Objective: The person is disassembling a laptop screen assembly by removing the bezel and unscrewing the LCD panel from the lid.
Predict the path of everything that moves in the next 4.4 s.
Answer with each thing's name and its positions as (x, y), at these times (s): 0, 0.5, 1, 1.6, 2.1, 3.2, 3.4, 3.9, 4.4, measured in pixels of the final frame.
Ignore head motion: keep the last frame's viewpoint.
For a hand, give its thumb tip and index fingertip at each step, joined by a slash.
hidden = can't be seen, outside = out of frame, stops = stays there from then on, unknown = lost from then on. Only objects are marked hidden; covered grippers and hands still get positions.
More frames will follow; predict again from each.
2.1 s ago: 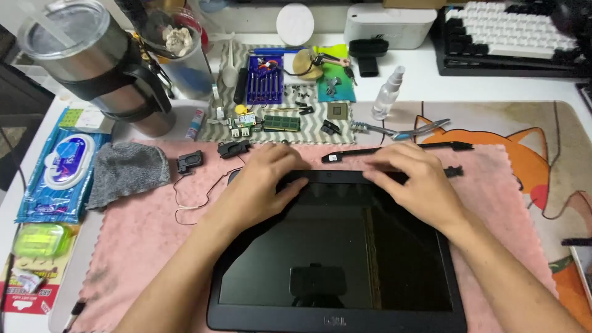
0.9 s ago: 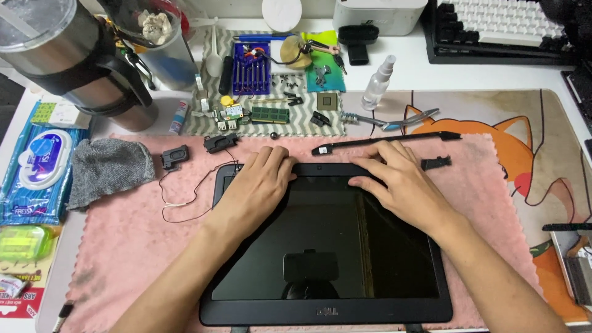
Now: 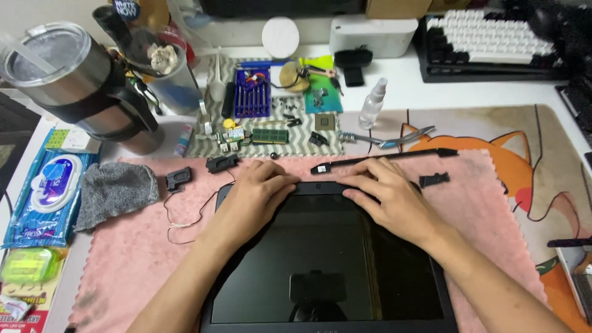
Dell laptop screen assembly: (324, 257) (324, 257) (324, 257) (324, 257) (324, 257) (328, 238) (328, 235) (323, 237) (323, 237)
left hand: (294, 188)/(294, 184) (281, 186)/(273, 183) (253, 191)/(248, 188) (242, 183)/(233, 183) (199, 265)/(191, 278) (203, 252)/(209, 243) (208, 249)/(213, 239) (199, 242)/(200, 241) (195, 236)/(195, 228)
right hand: (345, 194)/(343, 183) (348, 194)/(344, 188) (350, 193)/(346, 185) (348, 192)/(342, 180) (440, 237)/(428, 202) (443, 247)/(435, 209) (439, 245)/(433, 206) (450, 232)/(435, 207) (427, 194)/(419, 174)

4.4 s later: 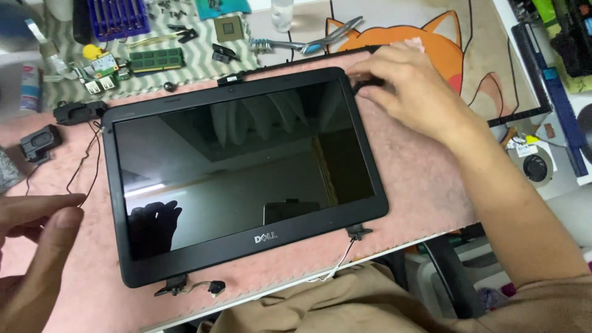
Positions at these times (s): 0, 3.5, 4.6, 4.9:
pair of black wired laptop speakers: (56, 135) outside outside (44, 170)
small black plastic hinge cover: (366, 83) (347, 55) (336, 64) (336, 63)
left hand: (77, 207)/(79, 197) outside unknown
right hand: (360, 96)/(348, 74) (362, 51)/(360, 49) (351, 60)/(351, 49) (351, 56)/(353, 47)

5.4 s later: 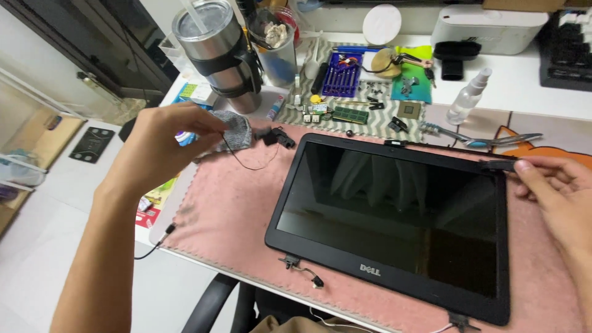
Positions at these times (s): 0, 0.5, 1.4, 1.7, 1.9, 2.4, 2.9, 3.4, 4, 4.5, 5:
pair of black wired laptop speakers: (272, 140) (276, 153) (278, 145) stops
small black plastic hinge cover: (500, 166) (527, 157) (536, 157) (544, 157) (545, 155) (536, 146) (534, 145) (535, 146) (546, 150) (546, 150) (536, 150)
left hand: (219, 140)/(226, 132) (248, 168)/(255, 160) (350, 137)/(363, 134) (352, 141)/(360, 138) (348, 141)/(356, 138) (352, 143)/(359, 140) (353, 146)/(356, 138) (364, 140)/(352, 138) (349, 132)/(348, 126) (351, 128)/(344, 128) (324, 125)/(313, 124)
right hand: (519, 166)/(523, 158) (549, 157)/(554, 154) (553, 158)/(561, 145) (540, 166)/(546, 149) (545, 165)/(552, 150) (543, 165)/(548, 153) (544, 162)/(548, 152) (542, 163)/(544, 156) (558, 165)/(558, 156) (559, 164)/(559, 154) (554, 160)/(558, 153)

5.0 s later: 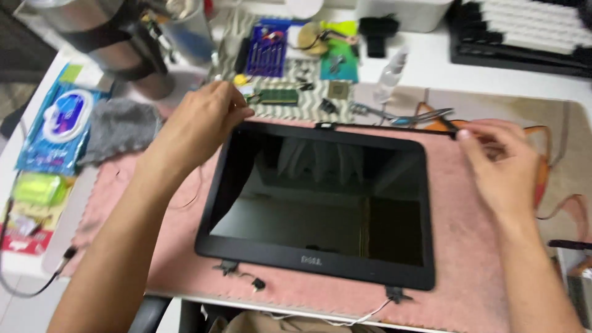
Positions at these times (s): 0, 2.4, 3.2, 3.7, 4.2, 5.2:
long black plastic strip: (393, 129) (380, 122) (481, 118) (448, 78) (480, 91) (460, 75)
small clear spray bottle: (391, 76) (391, 76) (391, 76) (391, 76) (384, 61) (380, 53)
right hand: (463, 134)/(465, 127) (415, 126)/(415, 123) (542, 127)/(536, 119) (489, 84)/(482, 86) (371, 74)/(376, 54) (491, 79)/(485, 75)

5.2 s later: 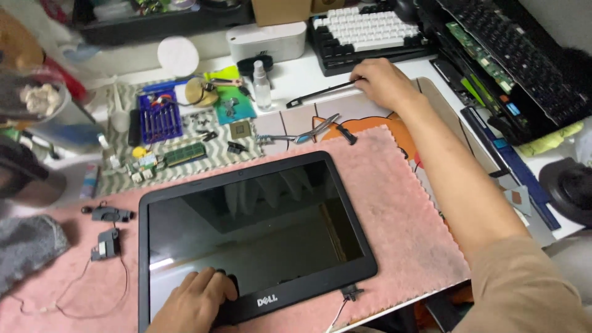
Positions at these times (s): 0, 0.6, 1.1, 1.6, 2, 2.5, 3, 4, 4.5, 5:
long black plastic strip: (331, 89) (206, 232) (187, 287) (236, 292) (246, 292) (249, 289) (239, 289) (187, 253) (163, 265) (161, 273)
blue and gray toothbrush: (301, 137) (301, 137) (295, 140) (295, 132) (329, 183) (329, 173) (320, 175) (291, 189) (281, 214) (288, 210)
left hand: (245, 324)/(232, 298) (230, 243)/(239, 217) (212, 258)/(231, 228) (257, 286)/(261, 253) (263, 299)/(268, 269) (265, 307)/(272, 275) (258, 293)/(265, 268) (203, 241)/(219, 209) (184, 232)/(199, 213) (166, 230)/(181, 211)
right hand: (357, 83)/(352, 81) (261, 235)/(254, 221) (291, 148)/(289, 127) (294, 158)/(283, 140) (310, 195)/(288, 187) (308, 188)/(294, 188) (294, 193)/(290, 196) (261, 215)/(260, 209) (257, 242)/(252, 231) (265, 248)/(259, 240)

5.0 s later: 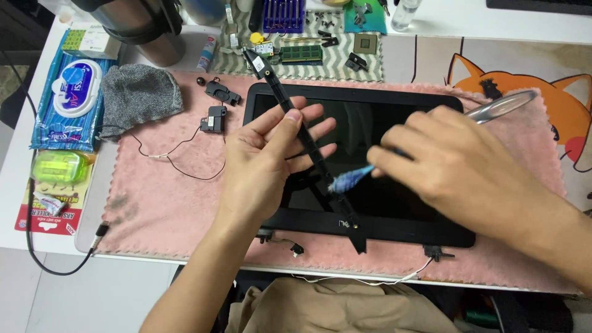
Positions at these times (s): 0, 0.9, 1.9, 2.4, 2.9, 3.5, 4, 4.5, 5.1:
long black plastic strip: (309, 148) (292, 167) (325, 228) (251, 160) (277, 152) (347, 177) outside outside outside
blue and gray toothbrush: (433, 139) (479, 110) (422, 128) (393, 199) (492, 115) (477, 154) stops
left hand: (297, 114)/(308, 103) (283, 113)/(299, 96) (313, 127)/(361, 119) (221, 94)/(254, 71) (235, 98)/(233, 78) (289, 144)/(292, 135) (292, 151)/(301, 130) unknown
right hand: (381, 172)/(378, 161) (450, 137)/(433, 106) (390, 139)/(358, 113) (376, 217)/(337, 199) (482, 112)/(480, 99) (376, 236)/(365, 173) outside outside (531, 96)/(517, 75)

